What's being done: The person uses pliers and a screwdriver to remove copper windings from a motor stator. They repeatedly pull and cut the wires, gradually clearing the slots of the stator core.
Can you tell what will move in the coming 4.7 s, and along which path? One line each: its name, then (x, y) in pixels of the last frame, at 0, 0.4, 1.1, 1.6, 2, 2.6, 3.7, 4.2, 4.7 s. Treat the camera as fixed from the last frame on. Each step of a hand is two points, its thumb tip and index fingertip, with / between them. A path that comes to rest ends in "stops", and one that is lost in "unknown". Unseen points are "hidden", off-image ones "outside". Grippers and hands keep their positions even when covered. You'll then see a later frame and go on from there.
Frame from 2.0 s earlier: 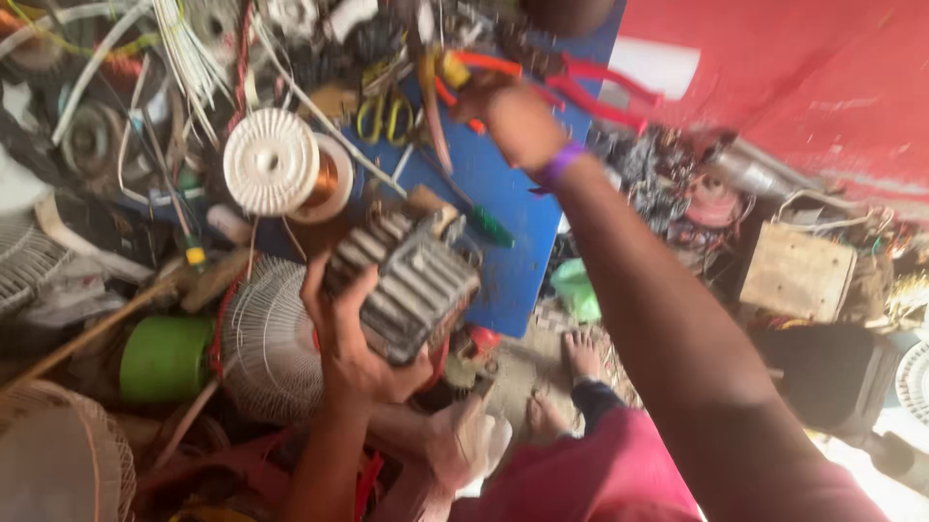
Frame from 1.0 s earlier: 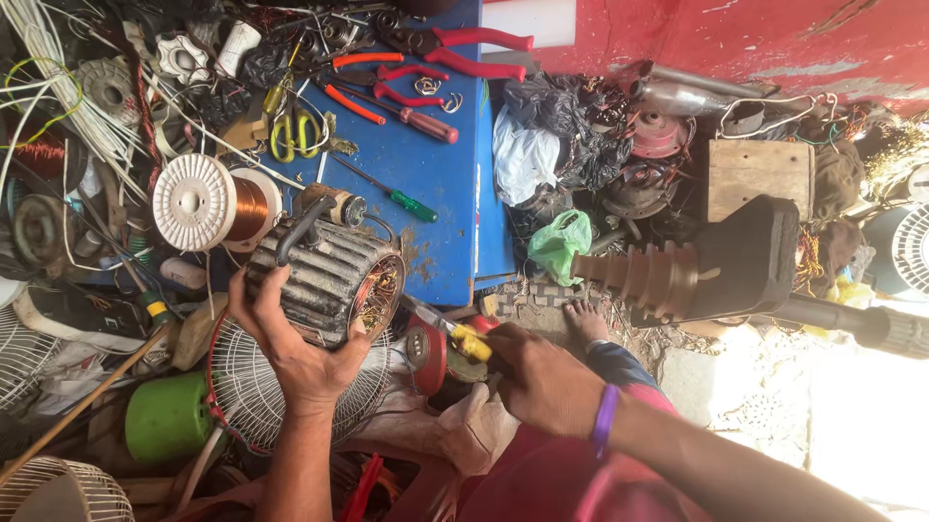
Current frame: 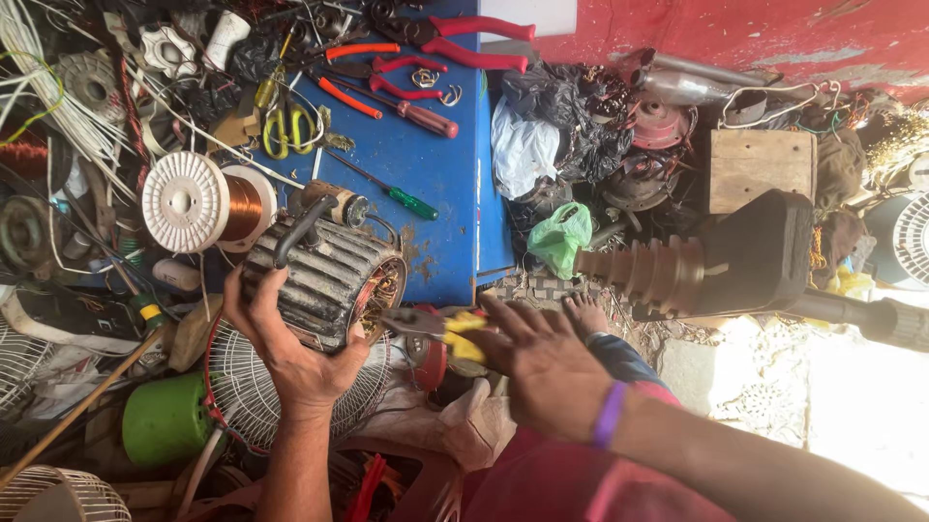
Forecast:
grey finned motor stator: (327, 280) (317, 277) (326, 276) (340, 269) (343, 275) (359, 267) (355, 264) (319, 264) (336, 266)
pliers with yellow-taped pink handles: (459, 332) (422, 320) (426, 320) (434, 295) (412, 306) (423, 295) (397, 285) (431, 288) (524, 309)
left hand: (352, 326)/(278, 269) (350, 325)/(275, 270) (345, 324)/(272, 267) (340, 310)/(271, 255) (349, 311)/(274, 256) (362, 306)/(292, 251) (366, 308)/(287, 259) (356, 309)/(273, 268) (349, 309)/(259, 272)
right hand: (521, 381)/(475, 329) (464, 348)/(447, 310) (441, 335)/(457, 356) (460, 334)/(444, 299) (448, 340)/(440, 311) (450, 340)/(445, 328) (439, 341)/(432, 304) (464, 309)/(462, 316) (533, 372)/(510, 359)

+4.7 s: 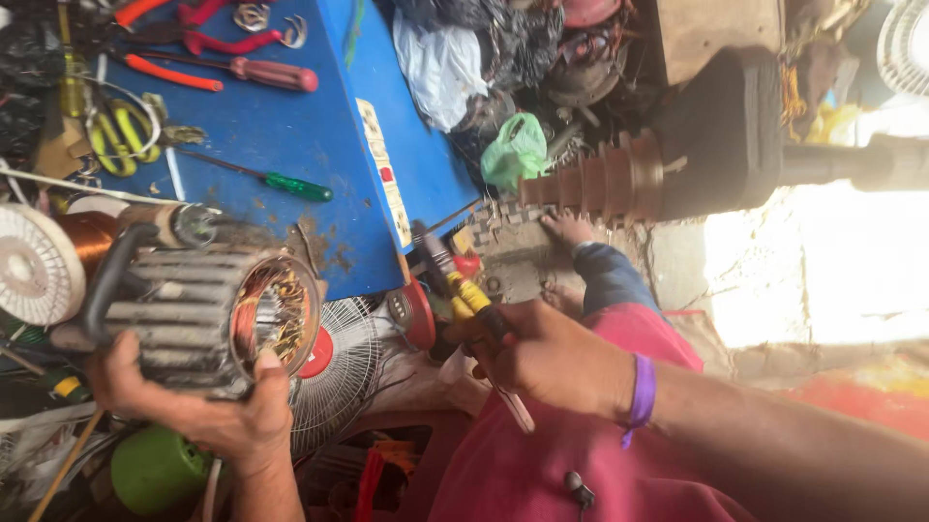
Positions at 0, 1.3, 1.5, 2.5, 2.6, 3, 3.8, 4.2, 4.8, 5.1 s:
grey finned motor stator: (211, 316) (108, 317) (108, 317) (193, 244) (192, 239) (215, 261) (221, 261) (224, 261) (242, 244) (245, 258)
pliers with yellow-taped pink handles: (469, 300) (148, 231) (134, 173) (238, 153) stops
green-handled screwdriver: (267, 178) (267, 178) (267, 178) (267, 178) (267, 178) (288, 213) (363, 282) (405, 321) (360, 306) (360, 312)
left hand: (264, 349)/(135, 335) (435, 263)/(308, 280) (387, 323)/(272, 285) (152, 184)/(148, 187) (143, 179)/(140, 183) (169, 212)/(169, 227) (167, 219)/(155, 218) (176, 217)/(161, 206) (181, 231)/(160, 210) (178, 246)/(148, 217)
right hand: (493, 366)/(468, 355) (191, 260)/(154, 219) (194, 217)/(155, 170) (292, 122)/(270, 101) (302, 139)/(271, 114) (354, 211)/(300, 191) (354, 219)/(295, 180) (495, 335)/(478, 317) (418, 341)/(378, 306) (423, 347)/(381, 315)

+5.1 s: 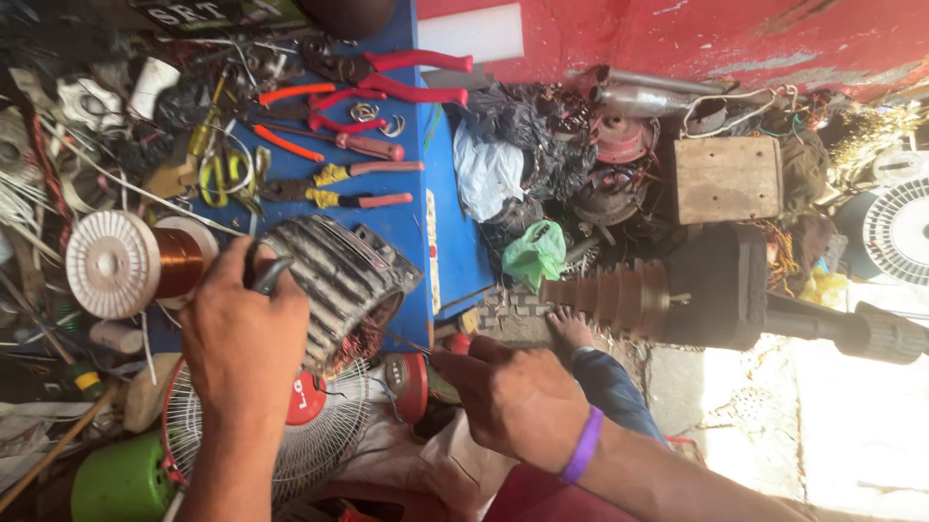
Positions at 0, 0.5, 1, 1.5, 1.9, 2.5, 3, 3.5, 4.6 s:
grey finned motor stator: (337, 286) (343, 276) (352, 284) (344, 290) (338, 296) (333, 298) (333, 301) (335, 307) (297, 302)
green-handled screwdriver: (428, 352) (424, 335) (429, 358) (420, 352) (430, 357) (434, 366) (430, 349) (417, 330) hidden
left hand: (277, 264)/(256, 235) (287, 272)/(261, 240) (281, 265)/(259, 237) (276, 269)/(260, 244) (287, 270)/(259, 241) (285, 279)/(255, 244) (287, 277)/(259, 250) (278, 281)/(257, 250) (311, 299)/(251, 243)
right hand: (467, 395)/(434, 357) (467, 399)/(443, 350) (471, 414)/(442, 360) (457, 403)/(437, 355) (471, 412)/(443, 366) (466, 402)/(450, 370) (463, 384)/(444, 356) (443, 332)/(429, 327) (362, 197)/(334, 181)

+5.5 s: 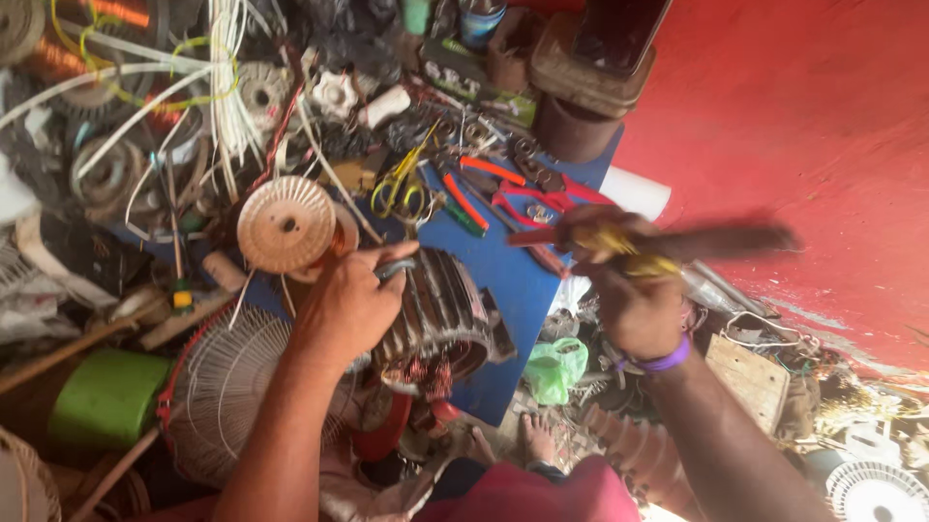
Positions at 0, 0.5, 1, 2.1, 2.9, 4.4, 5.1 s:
grey finned motor stator: (436, 322) (420, 337) (421, 333) (409, 332) (397, 319) (410, 365) (404, 365)
pliers with yellow-taped pink handles: (636, 254) (627, 316) (526, 411) (476, 375) (536, 416) (532, 266) (532, 266)
left hand: (398, 281)/(410, 252) (369, 294)/(381, 259) (362, 298)/(375, 265) (349, 301)/(358, 265) (323, 293)/(339, 289) (348, 354)/(390, 299) (337, 308)/(345, 293)
right hand: (589, 266)/(586, 240) (601, 334)/(594, 335) (583, 473)/(561, 432) (510, 445)/(526, 416) (536, 449)/(529, 434) (538, 317)/(572, 272) (457, 390)/(458, 360)

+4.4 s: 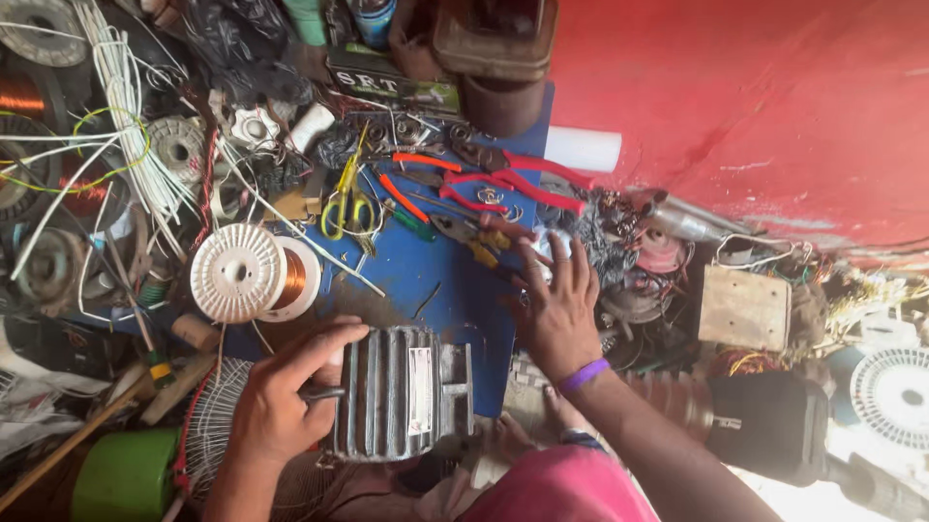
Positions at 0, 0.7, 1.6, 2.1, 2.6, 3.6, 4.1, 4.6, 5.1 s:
grey finned motor stator: (395, 391) (393, 393) (391, 383) (392, 384) (397, 354) (365, 376) (375, 367) (371, 371) (380, 368)
pink-handled screwdriver: (489, 220) (489, 220) (489, 220) (489, 220) (489, 220) (509, 260) (455, 430) (439, 419) (463, 423)
left hand: (331, 400)/(355, 333) (311, 357)/(313, 340) (336, 365)/(321, 336) (339, 381)/(330, 357) (343, 287)/(370, 299) (362, 379)/(331, 315) (413, 413)/(335, 305) (409, 423)/(339, 309) (406, 399)/(349, 317)
right hand: (511, 305)/(528, 252) (448, 402)/(445, 371) (433, 460)/(434, 427) (445, 449)/(441, 406) (414, 467)/(408, 451) (539, 284)/(517, 267) (516, 457)/(492, 428) (480, 433)/(474, 423) (525, 442)/(495, 432)

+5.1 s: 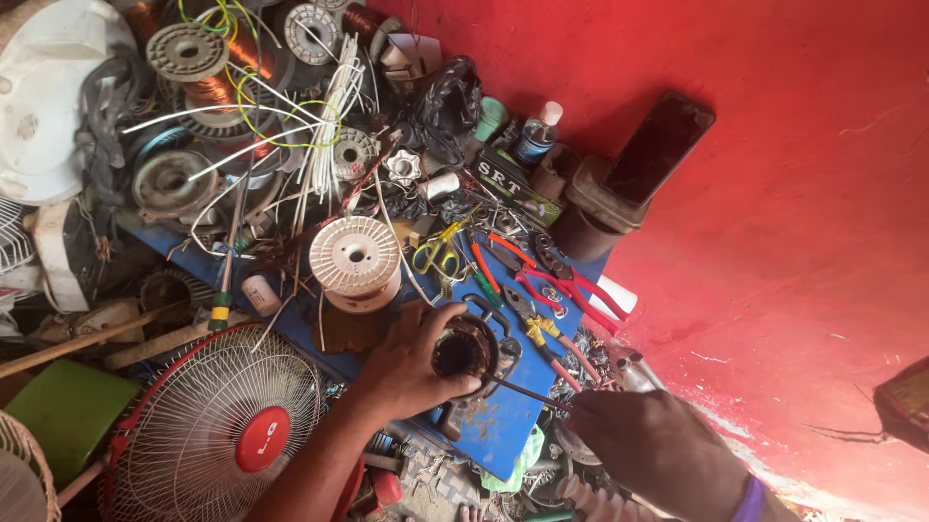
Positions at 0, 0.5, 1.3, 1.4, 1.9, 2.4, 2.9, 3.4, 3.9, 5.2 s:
grey finned motor stator: (463, 352) (461, 351) (461, 344) (460, 348) (455, 345) (457, 350) (461, 356) (469, 348) (459, 351) (444, 344)
pink-handled screwdriver: (555, 405) (556, 407) (553, 422) (552, 426) (542, 430) (535, 435) (535, 448) hidden hidden hidden
left hand: (472, 386)/(458, 303) (466, 378)/(453, 300) (469, 376)/(455, 293) (464, 376)/(454, 299) (462, 372)/(453, 298) (458, 372)/(451, 299) (469, 378)/(448, 306) (487, 360)/(444, 296) (470, 381)/(399, 305) (464, 367)/(407, 314)
right hand: (594, 437)/(572, 423) (566, 459)/(573, 425) (575, 455)/(563, 436) (569, 449)/(570, 422) (553, 454)/(558, 439) (540, 453)/(551, 432) (553, 479)/(559, 445) (534, 328)/(538, 298) (496, 363)/(473, 307) (477, 366)/(452, 300)

